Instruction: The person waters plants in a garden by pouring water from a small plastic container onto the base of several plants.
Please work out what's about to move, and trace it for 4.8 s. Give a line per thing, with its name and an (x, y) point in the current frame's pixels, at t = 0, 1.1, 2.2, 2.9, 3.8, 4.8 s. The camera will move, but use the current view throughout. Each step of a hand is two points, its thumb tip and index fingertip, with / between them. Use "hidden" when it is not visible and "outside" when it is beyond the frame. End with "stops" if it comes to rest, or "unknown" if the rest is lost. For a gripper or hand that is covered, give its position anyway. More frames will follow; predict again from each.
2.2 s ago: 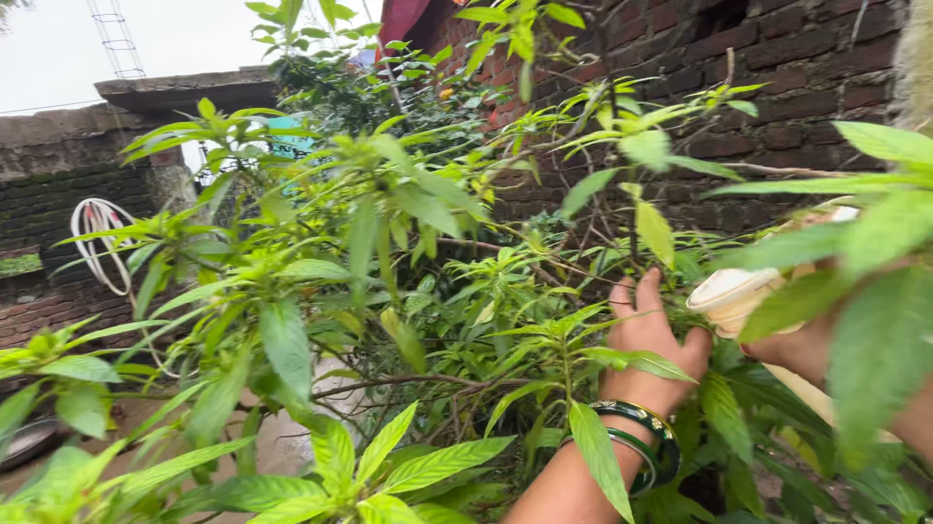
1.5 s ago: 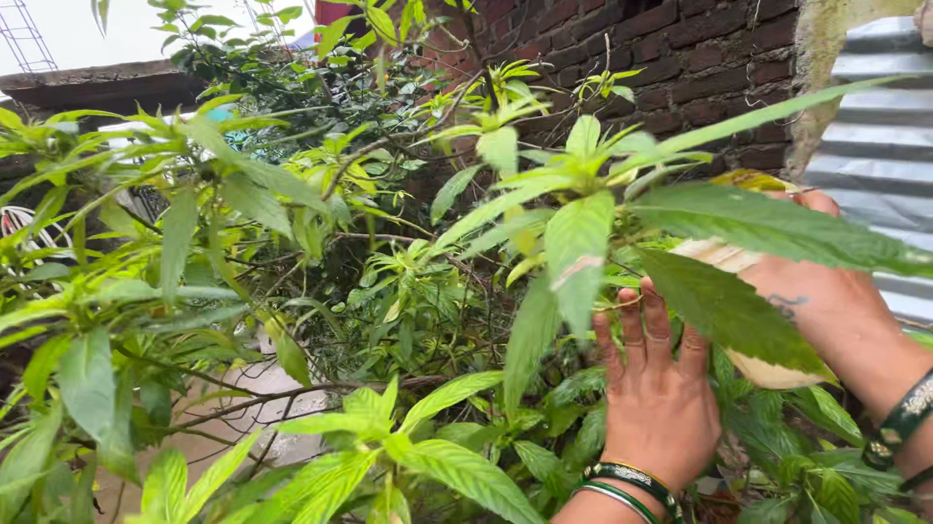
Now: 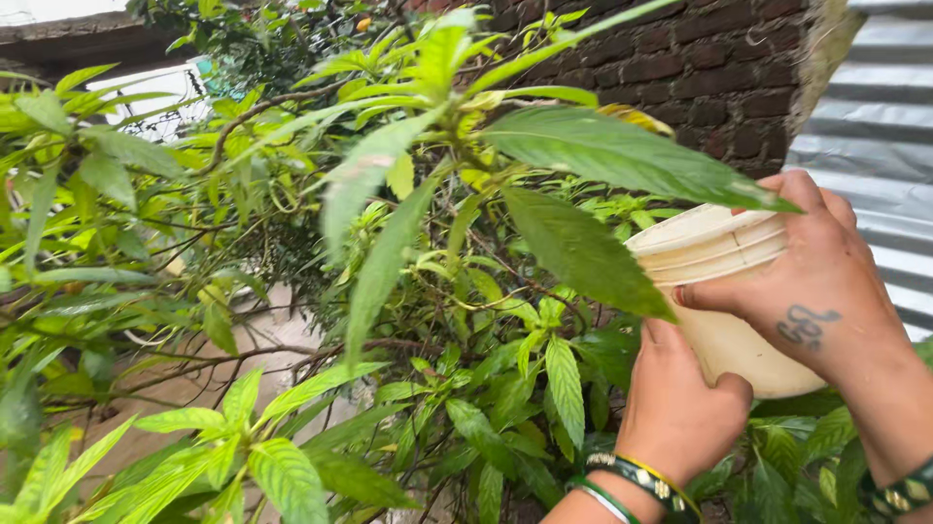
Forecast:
small white plastic container: (736, 301) outside hidden hidden outside (292, 395)
left hand: (737, 366)/(660, 272) outside unknown
right hand: (689, 295)/(760, 199) outside unknown

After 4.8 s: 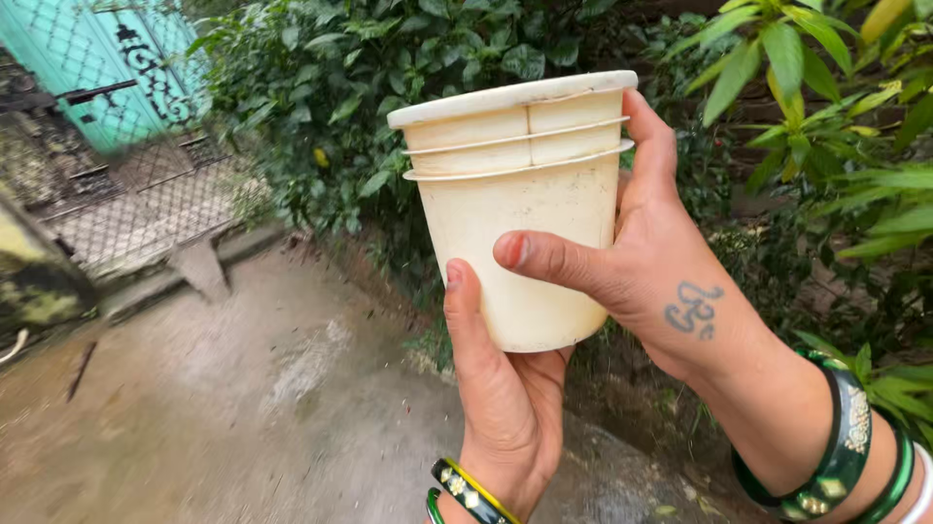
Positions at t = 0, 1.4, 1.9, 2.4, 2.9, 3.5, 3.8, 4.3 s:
small white plastic container: (522, 211) (586, 84) (585, 99) (577, 105) (568, 85) (490, 70) (403, 81) (318, 133)
left hand: (442, 273)/(507, 231) (551, 88)/(585, 101) (548, 116)/(575, 124) (544, 112)/(567, 138) (534, 118)/(543, 122) (458, 116)/(478, 127) (369, 128)/(399, 142) (283, 171)/(320, 180)
right hand: (515, 253)/(618, 101) (605, 37)/(635, 52) (591, 75)/(647, 45) (596, 51)/(596, 78) (579, 47)/(618, 35) (491, 36)/outside (399, 48)/(434, 7) (307, 103)/(344, 63)

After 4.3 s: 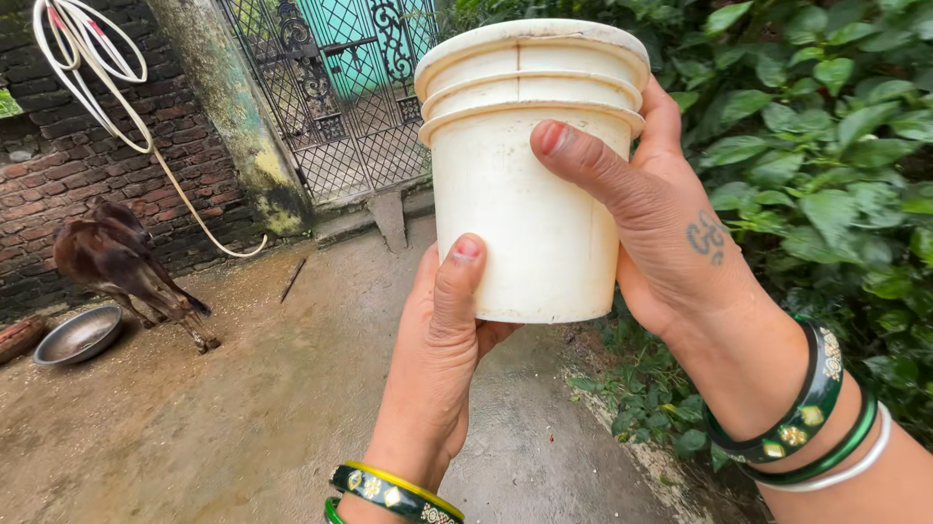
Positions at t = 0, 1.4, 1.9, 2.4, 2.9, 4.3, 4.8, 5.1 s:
small white plastic container: (531, 175) (438, 54) (432, 38) (424, 14) outside outside outside outside
left hand: (461, 237)/(502, 233) (373, 78)/(424, 98) (373, 56)/(427, 83) (376, 34)/(417, 52) outside/(427, 19) outside/(486, 16) outside outside
right hand: (544, 137)/(605, 56) outside outside outside outside outside outside outside

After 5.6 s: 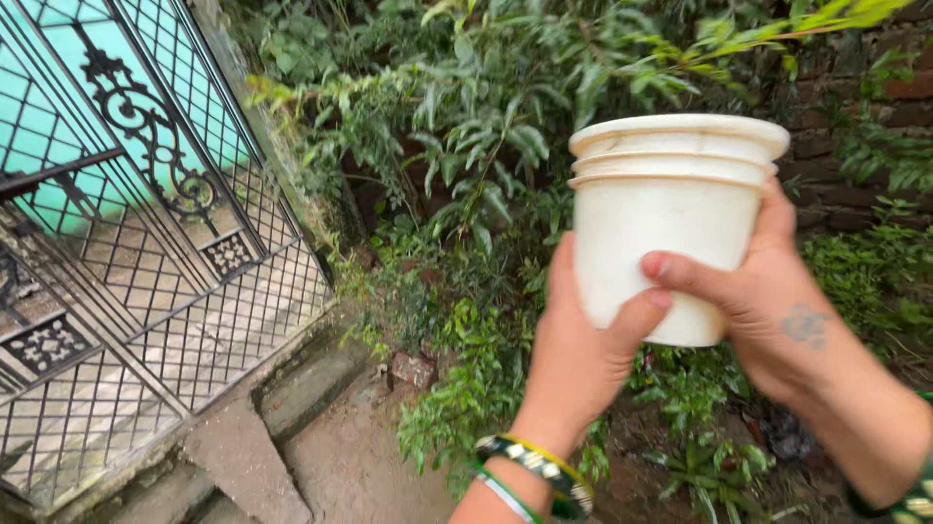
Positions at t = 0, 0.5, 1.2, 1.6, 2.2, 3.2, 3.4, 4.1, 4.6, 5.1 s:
small white plastic container: (671, 229) (712, 266) (732, 340) (774, 368) (780, 445) (882, 408) (901, 399) (891, 348) (871, 363) (789, 363)
left hand: (665, 297)/(596, 236) (712, 327)/(646, 269) (730, 401)/(669, 319) (770, 427)/(710, 350) (772, 478)/(741, 418) (838, 398)/(816, 401) (864, 395)/(836, 390) (866, 340)/(869, 348) (847, 363)/(845, 370) (756, 357)/(745, 350)
right hand: (650, 268)/(722, 171) (693, 292)/(758, 216) (708, 372)/(733, 298) (753, 403)/(785, 348) (795, 456)/(802, 440) (850, 413)/(885, 395) (866, 398)/(910, 385) (877, 344)/(888, 335) (864, 368)/(869, 364) (786, 386)/(798, 358)

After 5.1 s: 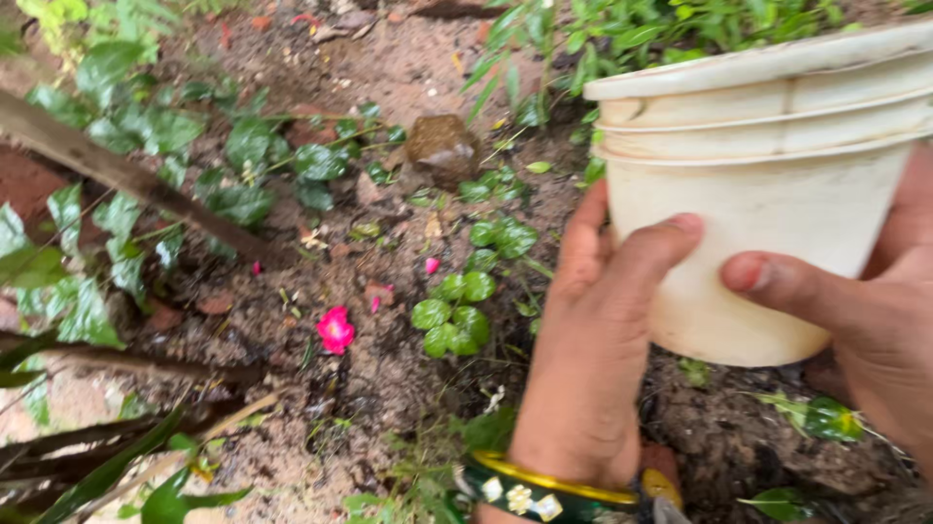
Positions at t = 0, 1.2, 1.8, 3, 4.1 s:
small white plastic container: (755, 204) (263, 282) (450, 274) (310, 221) (342, 370)
left hand: (680, 221)/(638, 168) (206, 375)/(274, 297) (391, 334)/(406, 278) (305, 287)/(285, 263) (381, 439)/(333, 390)
right hand: (738, 277)/(759, 165) (309, 387)/(327, 181) (469, 354)/(502, 194) (322, 244)/(316, 165) (378, 440)/(356, 300)

